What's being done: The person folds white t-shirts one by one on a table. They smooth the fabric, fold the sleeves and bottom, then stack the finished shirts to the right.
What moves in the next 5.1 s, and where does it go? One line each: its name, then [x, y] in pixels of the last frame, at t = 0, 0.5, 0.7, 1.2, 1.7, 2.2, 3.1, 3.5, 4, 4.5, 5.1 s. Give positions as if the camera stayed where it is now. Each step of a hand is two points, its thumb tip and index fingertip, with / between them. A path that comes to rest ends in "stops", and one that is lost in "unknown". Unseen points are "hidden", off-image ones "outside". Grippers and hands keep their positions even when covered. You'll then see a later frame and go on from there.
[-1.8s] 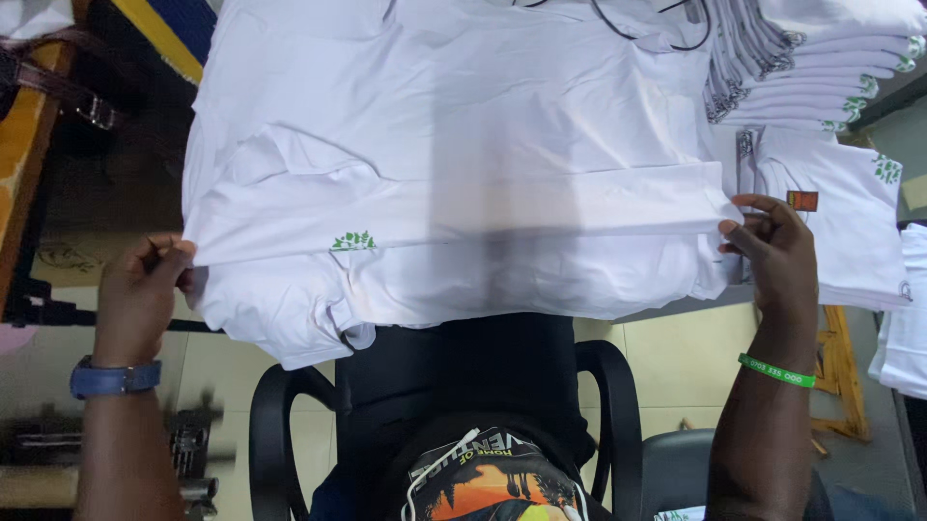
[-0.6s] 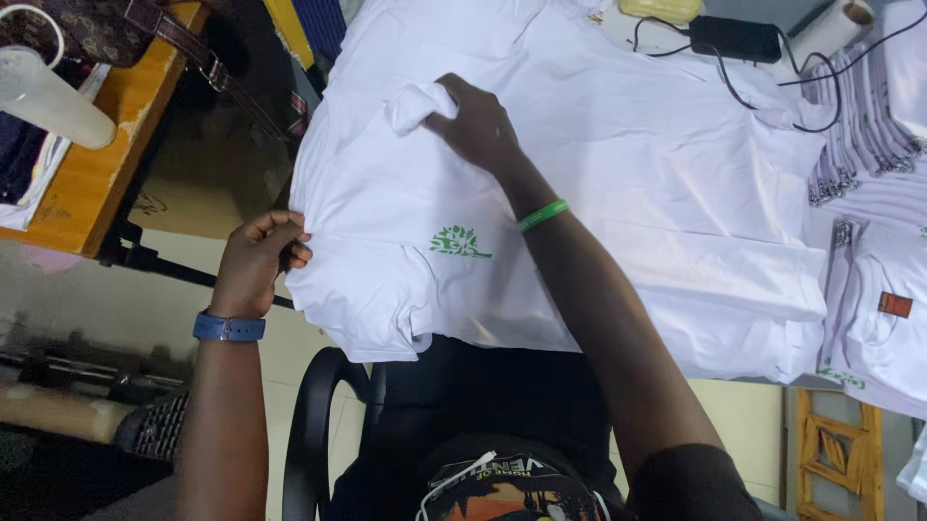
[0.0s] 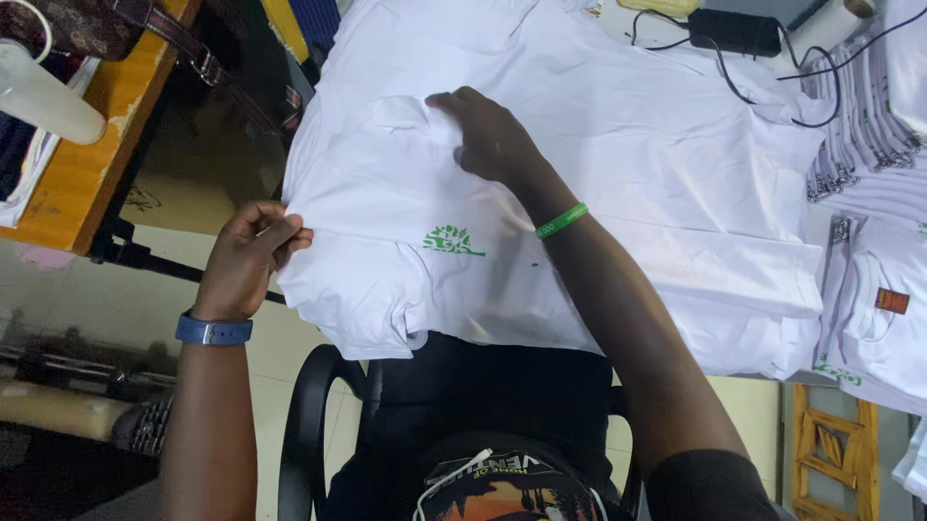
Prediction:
white t-shirt with green print: [547, 181] [553, 176] [558, 170] [557, 179] [568, 180] [570, 177] [578, 178] [573, 180] stops
left hand: [294, 220]/[289, 217] [298, 226]/[283, 216] [336, 221]/[323, 200] [490, 256]/[503, 243] [496, 254]/[514, 247] [479, 256]/[500, 245] [450, 267]/[478, 251] [391, 194]/[391, 178] [406, 86]/[386, 89] [402, 98]/[392, 87] [346, 219]/[355, 204]
right hand: [472, 150]/[432, 102] [478, 143]/[491, 113] [515, 199]/[529, 191] [658, 237]/[651, 225] [698, 231]/[701, 223] [779, 261]/[780, 242] [832, 305]/[826, 293] [810, 280]/[795, 263] [494, 124]/[510, 117] [474, 131]/[488, 128] [490, 213]/[482, 211]

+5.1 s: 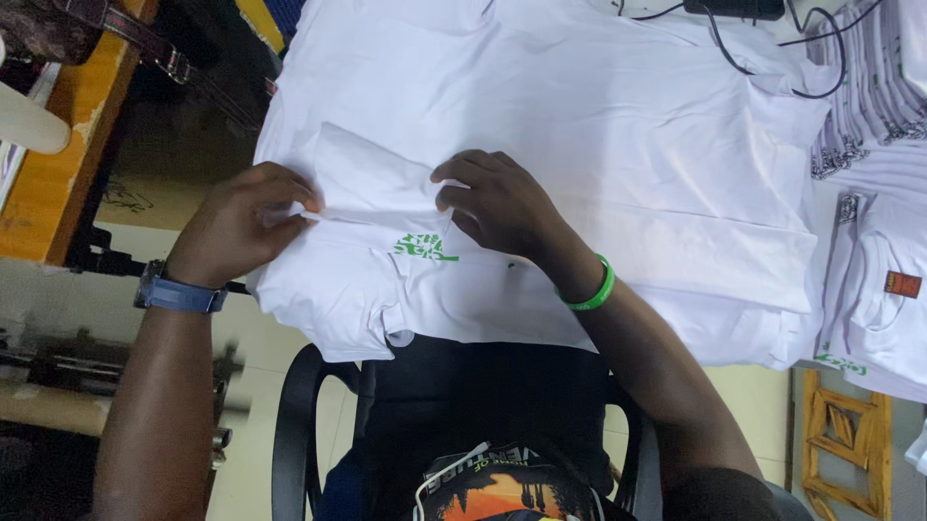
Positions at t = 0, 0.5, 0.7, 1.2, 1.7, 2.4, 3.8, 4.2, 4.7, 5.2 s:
white t-shirt with green print: [539, 166] [540, 168] [541, 165] [553, 158] [544, 149] [558, 141] [539, 189] stops
left hand: [304, 224]/[312, 208] [321, 194]/[312, 167] [306, 190]/[303, 166] [336, 85]/[320, 52] [367, 7]/outside outside [473, 99]/[476, 79] [465, 121]/[475, 94] [355, 74]/[325, 36] [329, 79]/[320, 71]
right hand: [458, 210]/[449, 207] [448, 236]/[447, 226] [444, 237]/[445, 234] [603, 154]/[601, 145] [772, 82]/[800, 49] [825, 90]/[824, 64] [769, 133]/[770, 127] [787, 136]/[797, 128] [780, 137]/[797, 118] [784, 148]/[800, 146]

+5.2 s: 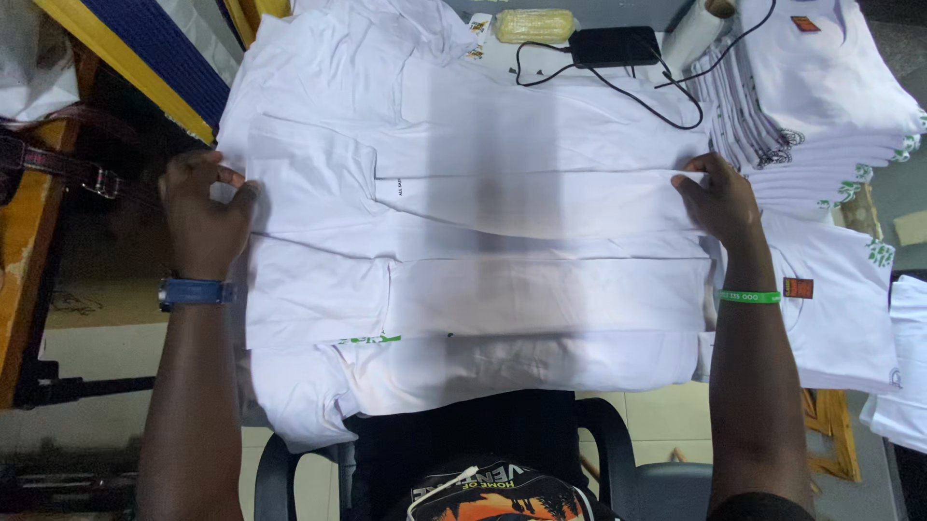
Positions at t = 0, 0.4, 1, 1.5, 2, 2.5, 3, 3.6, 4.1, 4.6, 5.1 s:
left hand: [249, 188]/[239, 184] [255, 209]/[237, 196] [249, 224]/[232, 220] [266, 172]/[249, 168] [247, 192]/[241, 172] [237, 214]/[233, 201] [246, 227]/[241, 226] [223, 166]/[221, 167] [268, 225]/[236, 223] [286, 253]/[292, 242] [228, 283]/[231, 261]
right hand: [678, 181]/[691, 176] [524, 198]/[518, 176] [372, 223]/[377, 217] [356, 196]/[369, 192] [360, 193]/[370, 186] [364, 223]/[370, 218] [366, 229]/[377, 228] [360, 203]/[365, 189] [364, 208]/[365, 178] [383, 249]/[368, 241] [509, 285]/[503, 264]

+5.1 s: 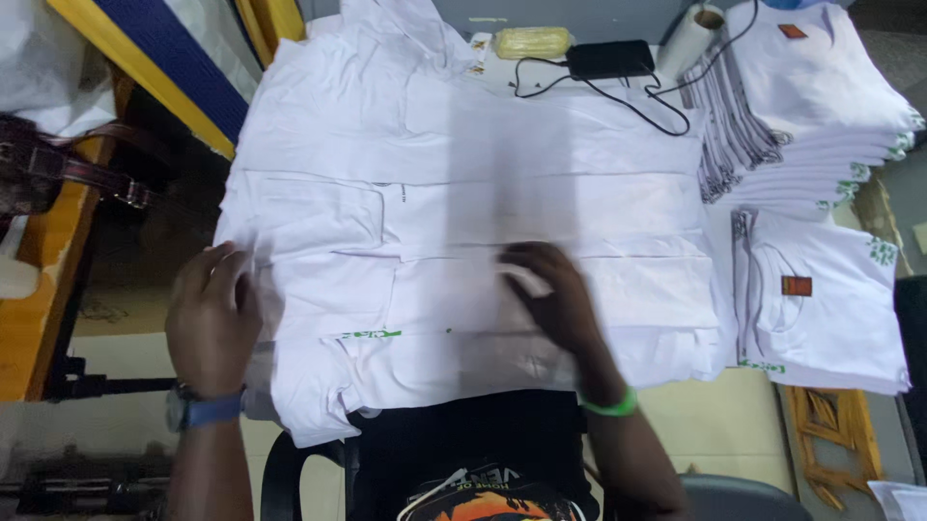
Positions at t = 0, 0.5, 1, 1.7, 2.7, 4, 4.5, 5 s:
left hand: [243, 276]/[245, 256] [372, 308]/[373, 289] [337, 234]/[316, 208] [512, 196]/[506, 174] [485, 213]/[474, 179] [305, 194]/[283, 169] stops
right hand: [505, 279]/[498, 259] [706, 286]/[726, 272] [616, 227]/[645, 200] [647, 182]/[664, 160] [633, 191]/[656, 173] [634, 198]/[655, 173] stops

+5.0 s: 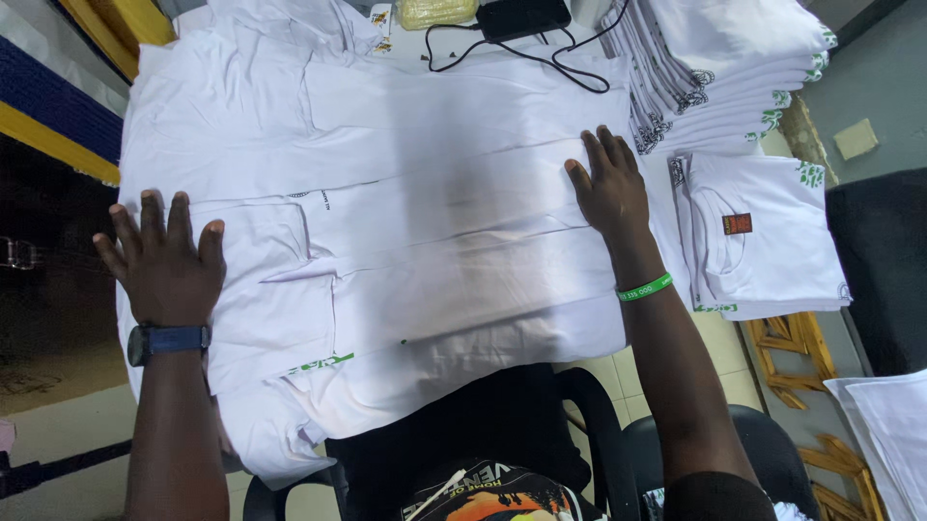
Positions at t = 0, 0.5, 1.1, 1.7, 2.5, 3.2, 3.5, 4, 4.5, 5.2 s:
white t-shirt with green print: [403, 253] [403, 253] [404, 251] [404, 250] [400, 252] [397, 257] [396, 257] [374, 260] [317, 283] [305, 280]
left hand: [217, 222]/[179, 196] [218, 225]/[175, 190] [215, 224]/[179, 202] [386, 252]/[382, 221] [664, 273]/[657, 273] [638, 258]/[638, 244] [656, 259]/[658, 248] [558, 257]/[547, 251] [387, 335]/[375, 343] [356, 356]/[347, 342]
right hand: [571, 164]/[587, 133] [571, 163]/[587, 132] [569, 162]/[585, 131] [597, 154]/[613, 130] [603, 153]/[609, 131] [607, 133]/[604, 115] [612, 118]/[609, 104] [552, 122]/[538, 100] [356, 184]/[352, 189] [332, 193]/[328, 185]

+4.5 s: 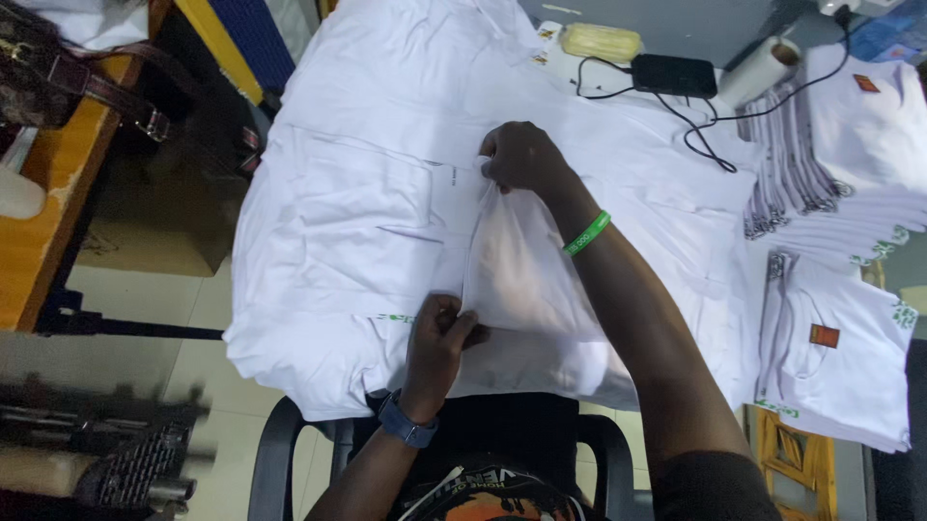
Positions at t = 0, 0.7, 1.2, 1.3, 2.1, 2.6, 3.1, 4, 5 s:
white t-shirt with green print: [427, 243] [416, 237] [414, 233] [418, 232] [435, 236] [440, 235] [435, 236] [432, 237] [379, 233]
left hand: [473, 313]/[461, 317] [446, 321]/[440, 306] [438, 316]/[433, 305] [437, 319]/[429, 297] [582, 337]/[594, 332] [595, 341]/[605, 338] [600, 336]/[603, 332] [488, 315]/[467, 286] [335, 278]/[304, 294]
right hand: [494, 168]/[485, 172] [462, 169]/[461, 160] [447, 163]/[451, 160] [455, 163]/[461, 158] [580, 189]/[583, 184] [586, 192]/[588, 178] [583, 193]/[590, 183] [528, 103]/[524, 100] [359, 149]/[343, 137]

